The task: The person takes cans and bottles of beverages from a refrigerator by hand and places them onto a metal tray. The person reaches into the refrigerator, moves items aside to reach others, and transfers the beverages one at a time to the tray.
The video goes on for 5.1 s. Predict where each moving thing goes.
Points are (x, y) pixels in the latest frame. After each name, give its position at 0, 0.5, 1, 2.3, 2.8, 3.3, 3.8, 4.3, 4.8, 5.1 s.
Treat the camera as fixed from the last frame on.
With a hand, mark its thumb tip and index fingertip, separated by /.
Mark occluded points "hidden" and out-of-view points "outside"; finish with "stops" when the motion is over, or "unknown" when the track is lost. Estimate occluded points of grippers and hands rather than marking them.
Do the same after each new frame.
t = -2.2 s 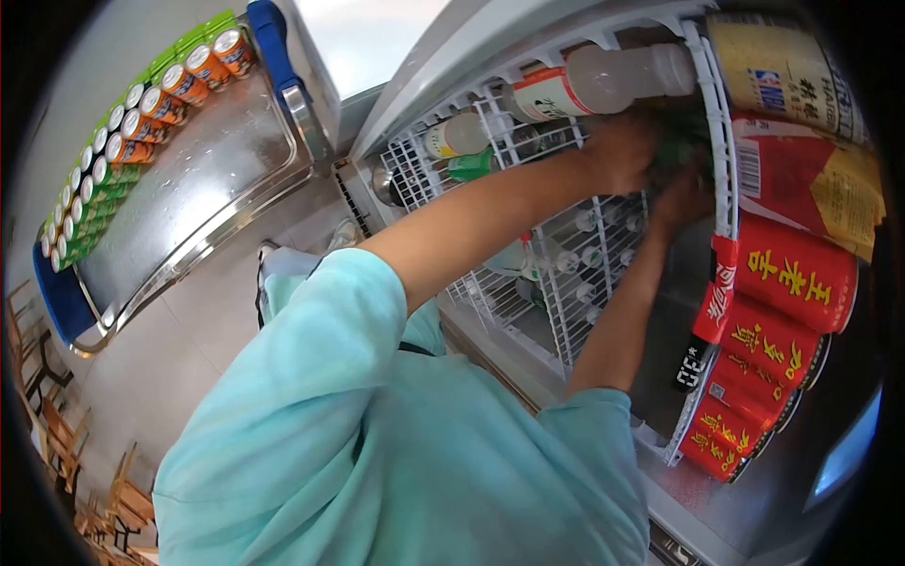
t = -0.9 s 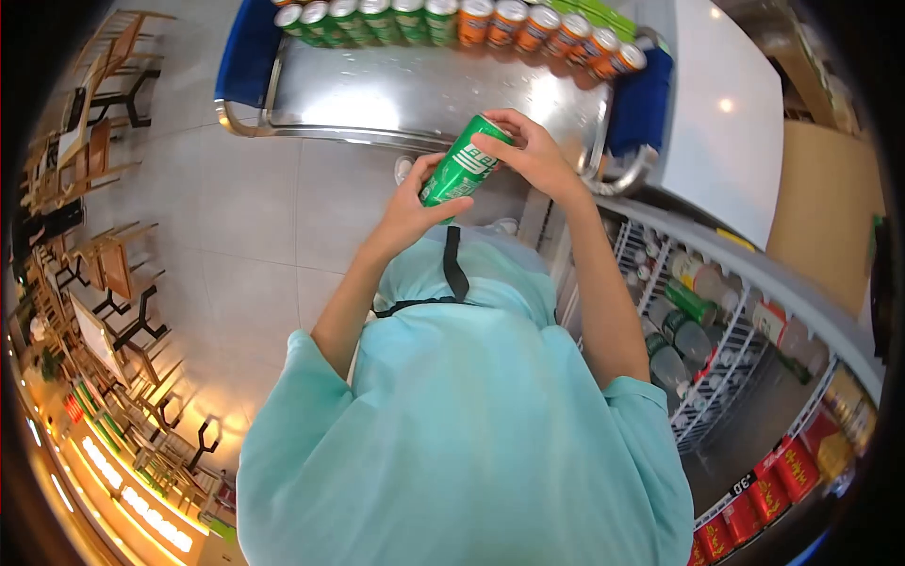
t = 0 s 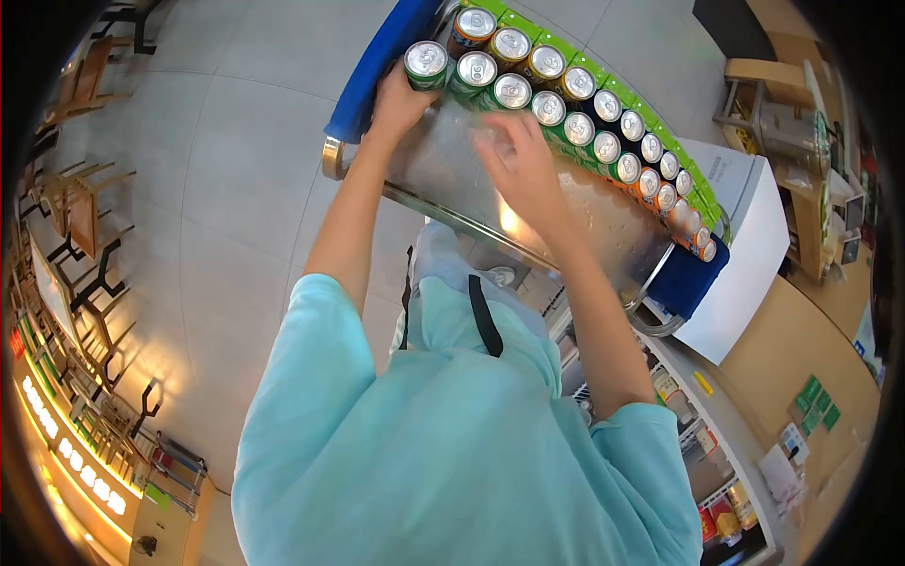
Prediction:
green soda can: (426, 68) (435, 53) stops
green soda can: hidden hidden hidden (710, 451) (685, 478) (665, 466) (648, 367) (679, 274) (682, 256) (682, 257)
left hand: (442, 89)/(424, 60) (434, 83)/(425, 68) (424, 80)/(404, 56) (684, 462)/(689, 462) (686, 477)/(692, 463) (656, 485)/(666, 455) (628, 376)/(643, 350) (665, 283)/(671, 258) (664, 266)/(667, 243) (624, 267)/(621, 258)
right hand: (480, 150)/(489, 122) (563, 346)/(563, 345) (580, 362)/(579, 358) (716, 450)/(720, 461) (689, 488)/(691, 477) (682, 481)/(690, 464) (654, 395)/(673, 373) (677, 287)/(699, 281) (682, 267)/(707, 262) (648, 321)/(663, 313)

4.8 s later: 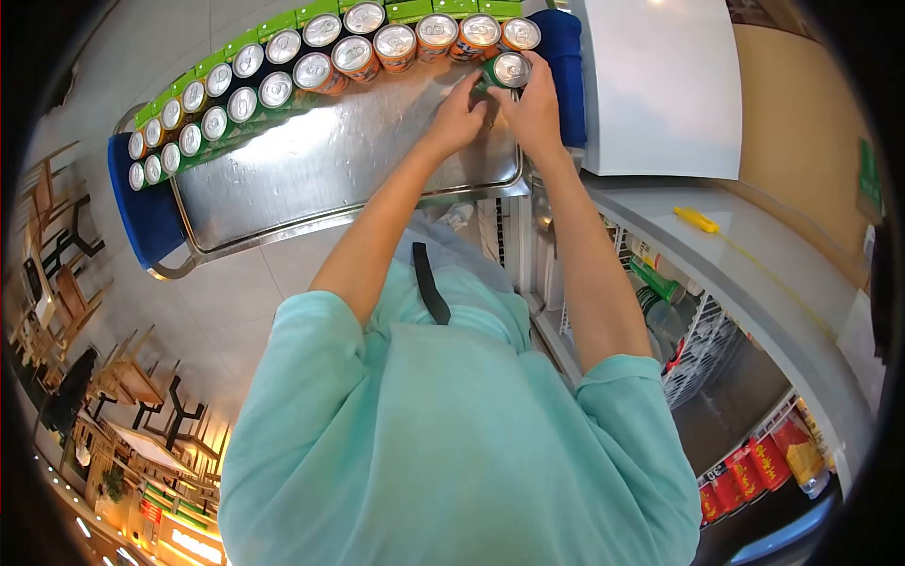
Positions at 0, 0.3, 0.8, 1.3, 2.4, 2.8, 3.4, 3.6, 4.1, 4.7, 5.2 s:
cloudy drink bottle with white cap: (757, 324) (757, 324) (757, 324) (750, 323) (626, 310) (500, 221) (453, 93) (459, 75) stops
left hand: (487, 105)/(478, 76) (438, 148)/(440, 139) (524, 222)/(526, 210) (708, 358)/(726, 343) (595, 366)/(611, 308) (491, 260)/(483, 209) (450, 120)/(429, 89) (451, 100)/(437, 77) (410, 139)/(414, 129) (503, 218)/(504, 203) (727, 364)/(755, 352)
right hand: (493, 89)/(524, 52) (512, 188)/(533, 162) (637, 309)/(642, 299) (782, 370)/(790, 364) (684, 342)/(685, 315) (511, 263)/(529, 223) (447, 107)/(461, 70) (451, 87)/(468, 52) (499, 148)/(512, 124) (667, 316)/(679, 308) (772, 336)/(784, 336)

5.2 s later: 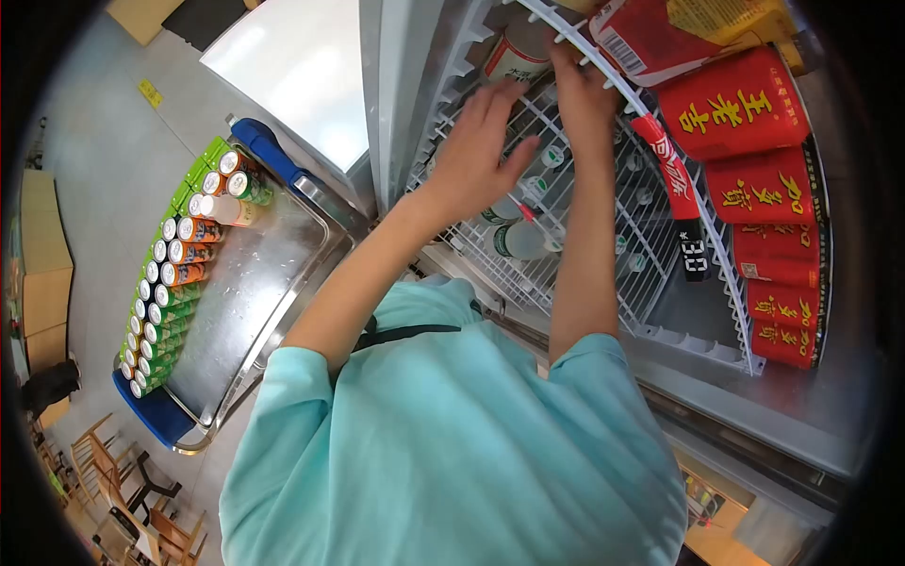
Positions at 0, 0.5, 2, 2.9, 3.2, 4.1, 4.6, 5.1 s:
cloudy drink bottle with white cap: (523, 51) (535, 69) (220, 267) (203, 241) (214, 232) stops
cloudy drink bottle with white cap: hidden hidden hidden hidden hidden (537, 43) (538, 49) (559, 139)
left hand: (530, 139)/(524, 85) (522, 122)/(519, 76) (250, 275)/(227, 264) (226, 242)/(207, 238) (227, 241)/(206, 239) (481, 160)/(492, 127) (536, 94)/(511, 53) (544, 194)/(517, 119)
right hand: (538, 52)/(559, 33) (568, 36)/(580, 22) (198, 290)/(193, 254) (202, 239)/(184, 221) (268, 245)/(257, 226) (549, 23)/(575, 22) (555, 36)/(571, 28) (624, 102)/(594, 87)

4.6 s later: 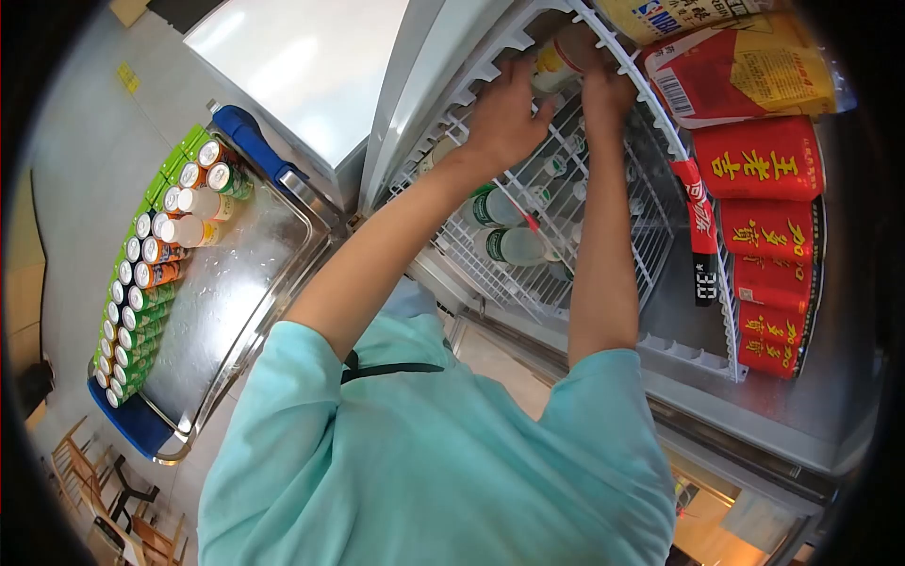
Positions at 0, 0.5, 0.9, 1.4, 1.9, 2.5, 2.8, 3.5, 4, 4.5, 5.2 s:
cloudy drink bottle with white cap: (560, 59) (582, 159) (369, 221) (227, 291) (181, 308) (162, 276) (176, 263) stops
cloudy drink bottle with white cap: hidden (577, 49) (577, 49) (577, 49) (577, 49) (577, 49) (577, 49) (577, 49) (577, 49) (579, 55) (591, 143)
left hand: (552, 104)/(530, 59) (562, 211)/(543, 133) (388, 274)/(354, 204) (273, 302)/(242, 275) (221, 293)/(193, 291) (198, 261)/(177, 266) (201, 261)/(181, 268) (223, 273)/(223, 282) (367, 196)/(373, 186) (571, 112)/(567, 83) (584, 207)/(546, 137)
right hand: (576, 47)/(590, 40) (648, 128)/(615, 106) (426, 169)/(414, 144) (236, 288)/(233, 256) (187, 307)/(169, 293) (167, 273)/(146, 260) (218, 280)/(208, 268) (395, 201)/(390, 191) (567, 124)/(575, 109) (618, 64)/(631, 58) (652, 107)/(614, 95)

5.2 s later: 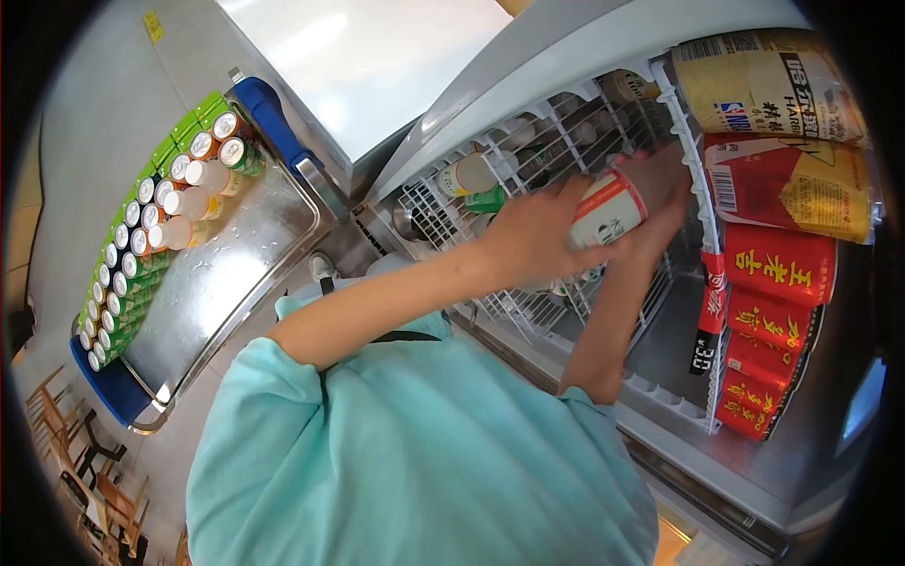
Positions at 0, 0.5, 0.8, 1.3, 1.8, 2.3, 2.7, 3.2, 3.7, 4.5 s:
cloudy drink bottle with white cap: (625, 198) (405, 239) (280, 268) (213, 293) (163, 304) (163, 264) stops
left hand: (607, 261)/(582, 183) (409, 302)/(396, 229) (303, 316)/(283, 260) (251, 310)/(223, 284) (199, 288)/(172, 286) (187, 261)/(166, 260) (192, 261)/(172, 258) (250, 269)/(242, 261) (421, 259)/(429, 246) (610, 118)/(612, 96)
right hand: (688, 173)/(653, 150) (491, 176)/(439, 160) (337, 205)/(326, 188) (222, 268)/(222, 241) (169, 306)/(150, 287) (170, 286)/(156, 276) (357, 270)/(354, 263) (397, 266)/(393, 260) (563, 232)/(559, 219) (655, 103)/(656, 98)

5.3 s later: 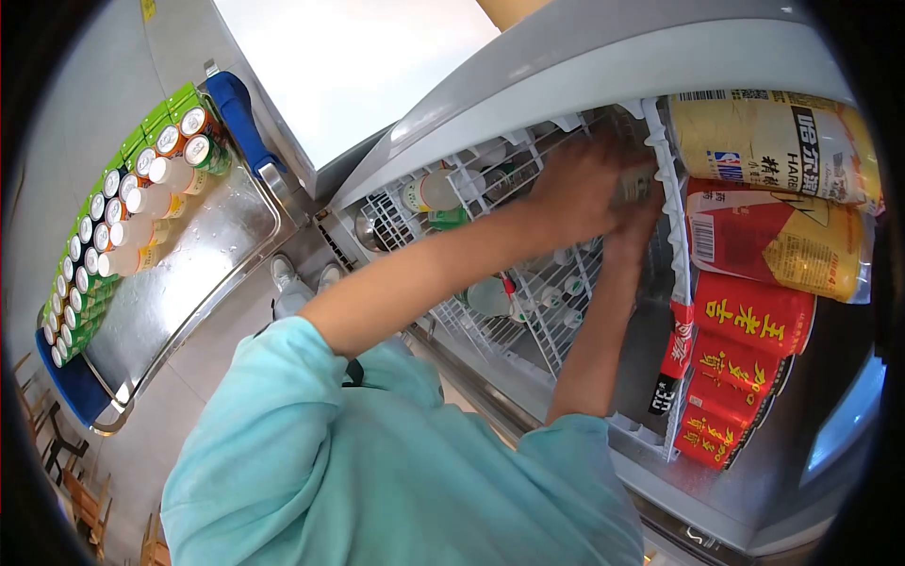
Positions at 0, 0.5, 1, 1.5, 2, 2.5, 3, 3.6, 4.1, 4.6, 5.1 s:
cloudy drink bottle with white cap: (633, 180) (488, 322) (289, 379) (235, 374) (205, 378) (136, 376) (111, 331) (110, 280) stops
left hand: (626, 208)/(622, 158) (462, 367)/(446, 298) (330, 393)/(292, 338) (272, 366)/(238, 330) (240, 363)/(215, 337) (172, 364)/(143, 341) (141, 325)/(122, 306) (129, 284)/(112, 271) (165, 346)/(168, 337) (209, 321)/(214, 309) (494, 303)/(513, 286)
right hand: (660, 178)/(639, 161) (546, 281)/(521, 249) (300, 337)/(281, 301) (240, 392)/(220, 350) (210, 397)/(191, 363) (138, 391)/(125, 365) (116, 337)/(103, 316) (102, 309)/(88, 291) (320, 363)/(325, 356) (351, 326)/(354, 312) (617, 164)/(619, 150)

